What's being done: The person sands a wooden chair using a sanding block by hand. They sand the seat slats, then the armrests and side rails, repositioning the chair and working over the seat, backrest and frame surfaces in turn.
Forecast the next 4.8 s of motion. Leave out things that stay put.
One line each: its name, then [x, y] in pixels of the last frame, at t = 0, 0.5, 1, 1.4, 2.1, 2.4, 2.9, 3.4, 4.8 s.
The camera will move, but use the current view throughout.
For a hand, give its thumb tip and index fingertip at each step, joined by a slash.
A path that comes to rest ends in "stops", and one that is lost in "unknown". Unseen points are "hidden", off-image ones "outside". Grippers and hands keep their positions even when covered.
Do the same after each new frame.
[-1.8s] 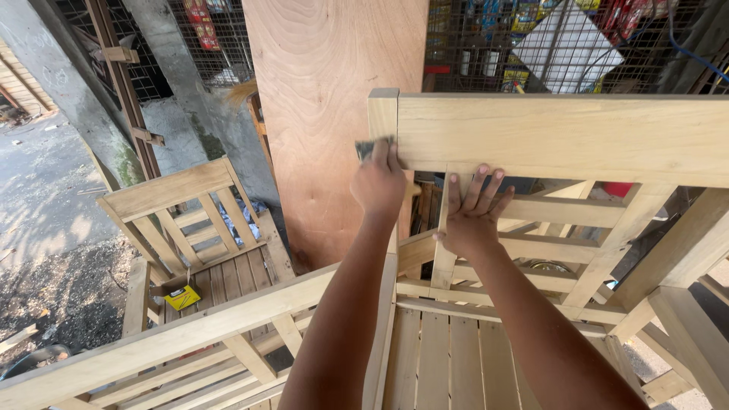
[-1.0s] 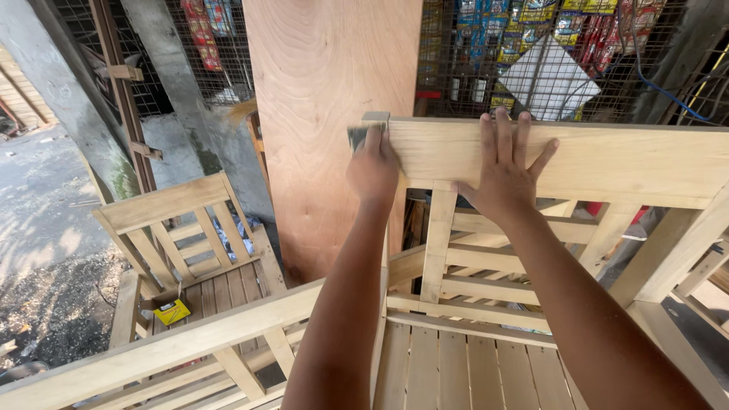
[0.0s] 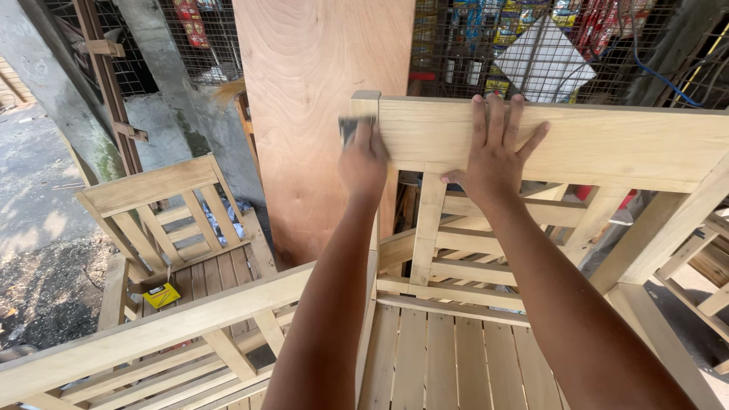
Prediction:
dark folded sandpaper: [353, 129] [355, 154] [357, 130] [364, 125] [362, 159] [353, 118] [346, 162] [358, 145] [479, 122]
left hand: [372, 115]/[371, 122] [376, 132]/[374, 139] [379, 125]/[377, 129] [387, 121]/[385, 124] [382, 139]/[381, 144] [375, 120]/[373, 119] [361, 144]/[365, 143] [371, 135]/[372, 138] [487, 120]/[490, 112]
right hand: [439, 182]/[482, 99] [440, 181]/[481, 99] [440, 182]/[481, 99] [440, 183]/[481, 100] [440, 181]/[482, 99] [438, 182]/[480, 99] [451, 184]/[477, 103] [485, 214]/[502, 145] [585, 178]/[619, 201]

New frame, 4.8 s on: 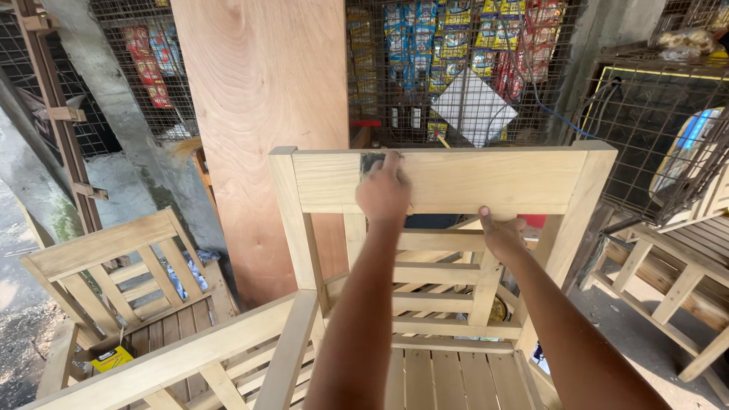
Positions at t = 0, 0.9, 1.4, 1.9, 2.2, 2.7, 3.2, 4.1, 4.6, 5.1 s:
dark folded sandpaper: [375, 166] [336, 167] [358, 173] [396, 169] [459, 175] [389, 184] [468, 179] [537, 177] [544, 234] [541, 266]
left hand: [380, 165]/[383, 158] [355, 163]/[359, 161] [378, 173]/[384, 165] [418, 171]/[423, 160] [478, 174]/[479, 164] [409, 176]/[411, 174] [483, 180]/[493, 171] [563, 177]/[567, 161] [584, 239]/[587, 227] [574, 272]/[577, 265]
right hand: [480, 206]/[516, 224] [495, 212]/[559, 163] [511, 221]/[561, 169] [529, 225]/[565, 169] [539, 230]/[588, 177] [540, 230]/[589, 176] [554, 233]/[609, 200] [589, 254]/[596, 210] [603, 284]/[600, 249] [613, 290]/[612, 261]

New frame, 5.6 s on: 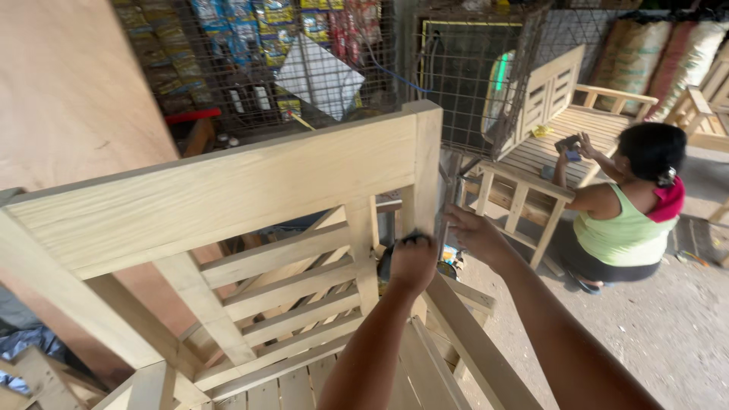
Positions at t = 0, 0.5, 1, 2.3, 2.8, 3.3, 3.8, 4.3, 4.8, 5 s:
dark folded sandpaper: [401, 253] [226, 201] [150, 204] [375, 185] [372, 187] [351, 187] [350, 187] [345, 196] [343, 185] [374, 182]
left hand: [429, 255]/[429, 236] [251, 210]/[242, 209] [190, 191]/[155, 173] [388, 205]/[398, 179] [390, 210]/[400, 183] [382, 215]/[392, 185] [379, 217]/[394, 185] [385, 212]/[393, 190] [385, 202]/[395, 177] [385, 203]/[397, 180]
right hand: [452, 231]/[451, 206] [420, 166]/[423, 158] [416, 166]/[425, 164] [417, 166]/[426, 169] [419, 165]/[430, 167] [418, 165]/[429, 162] [418, 165]/[428, 164] [417, 164]/[424, 166] [417, 163]/[434, 157] [420, 165]/[427, 158]

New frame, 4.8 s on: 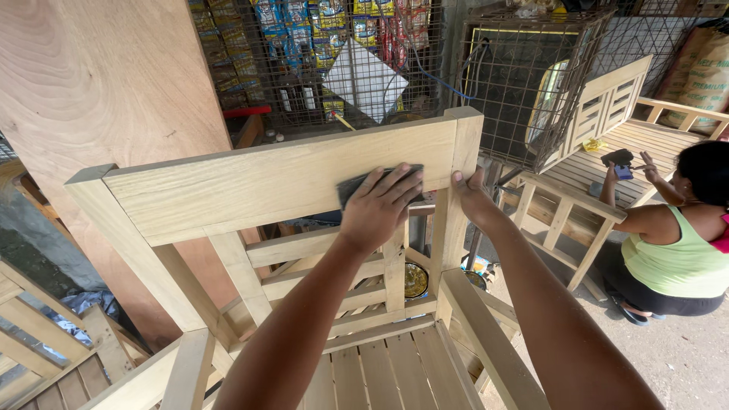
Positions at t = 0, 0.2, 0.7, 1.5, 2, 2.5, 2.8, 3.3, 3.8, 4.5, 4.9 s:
dark folded sandpaper: [379, 186] [410, 185] [391, 189] [255, 207] [347, 176] [381, 162] [305, 187] [344, 172] [276, 181] [105, 239] [145, 216]
left hand: [419, 205]/[430, 182] [419, 206]/[432, 185] [414, 218]/[423, 191] [292, 219]/[302, 195] [373, 202]/[387, 175] [402, 180]/[413, 156] [349, 196]/[358, 173] [386, 183]/[394, 166] [310, 181]/[311, 162] [130, 217]/[92, 203] [204, 211]/[198, 183]
right hand: [454, 170]/[473, 165] [457, 171]/[465, 165] [455, 173]/[463, 163] [453, 172]/[466, 156] [465, 156]/[454, 151] [464, 153]/[455, 152] [463, 153]/[465, 154] [463, 152]/[466, 150] [464, 152]/[467, 150] [460, 153]/[481, 142] [319, 149]/[320, 138]

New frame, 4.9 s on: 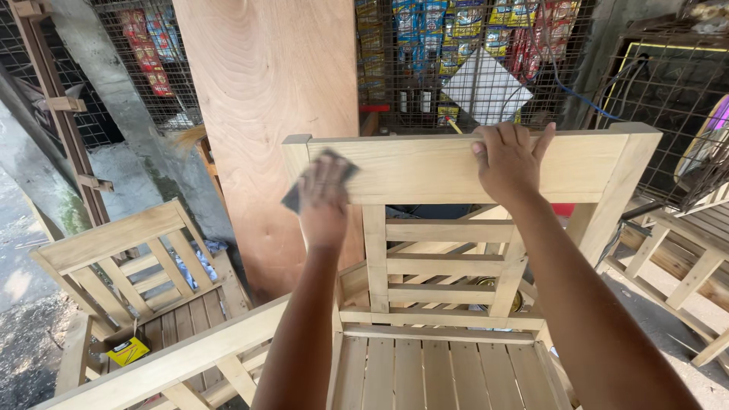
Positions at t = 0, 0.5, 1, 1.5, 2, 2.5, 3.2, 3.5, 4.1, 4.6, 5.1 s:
dark folded sandpaper: [319, 182] [294, 181] [307, 174] [319, 177] [318, 209] [334, 196] [418, 193] [391, 201] [452, 200] [463, 195] [461, 193]
left hand: [361, 186]/[363, 162] [320, 169]/[310, 149] [336, 162]/[317, 143] [344, 176]/[327, 150] [343, 222]/[348, 202] [364, 217]/[371, 204] [428, 218]/[441, 199] [410, 226]/[422, 207] [466, 222]/[477, 203] [474, 223]/[486, 203] [474, 219]/[486, 201]
right hand: [477, 146]/[479, 136] [476, 146]/[475, 135] [474, 145]/[473, 135] [472, 145]/[470, 133] [475, 146]/[472, 134] [472, 147]/[471, 135] [472, 163]/[478, 137] [517, 202]/[548, 203] [516, 204]/[528, 215] [520, 208]/[534, 212] [522, 209]/[535, 211]

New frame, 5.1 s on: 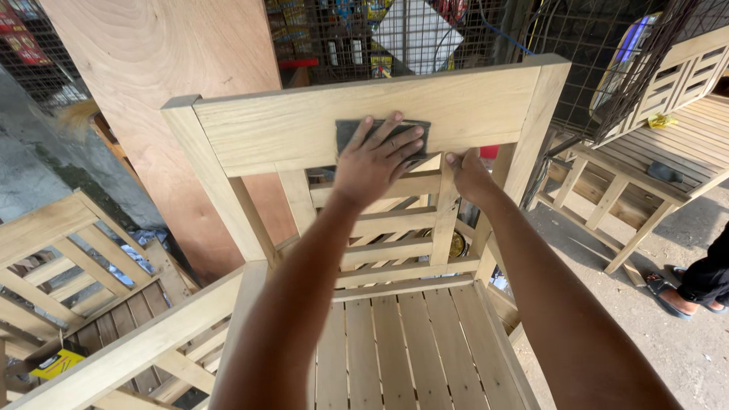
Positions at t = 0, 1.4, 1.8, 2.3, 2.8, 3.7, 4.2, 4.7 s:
dark folded sandpaper: [382, 140] [385, 144] [375, 139] [250, 163] [377, 143] [295, 142] [297, 191] [404, 189]
left hand: [397, 167]/[407, 146] [401, 161]/[409, 141] [405, 160]/[413, 138] [290, 178]/[293, 158] [395, 170]/[412, 147] [327, 133]/[318, 108] [328, 199]/[328, 180] [425, 199]/[430, 179]
right hand: [447, 152]/[460, 153] [450, 152]/[460, 153] [449, 153]/[462, 152] [448, 156]/[460, 157] [451, 158]/[459, 158] [449, 153]/[463, 142] [448, 159]/[458, 156] [447, 195]/[450, 197]

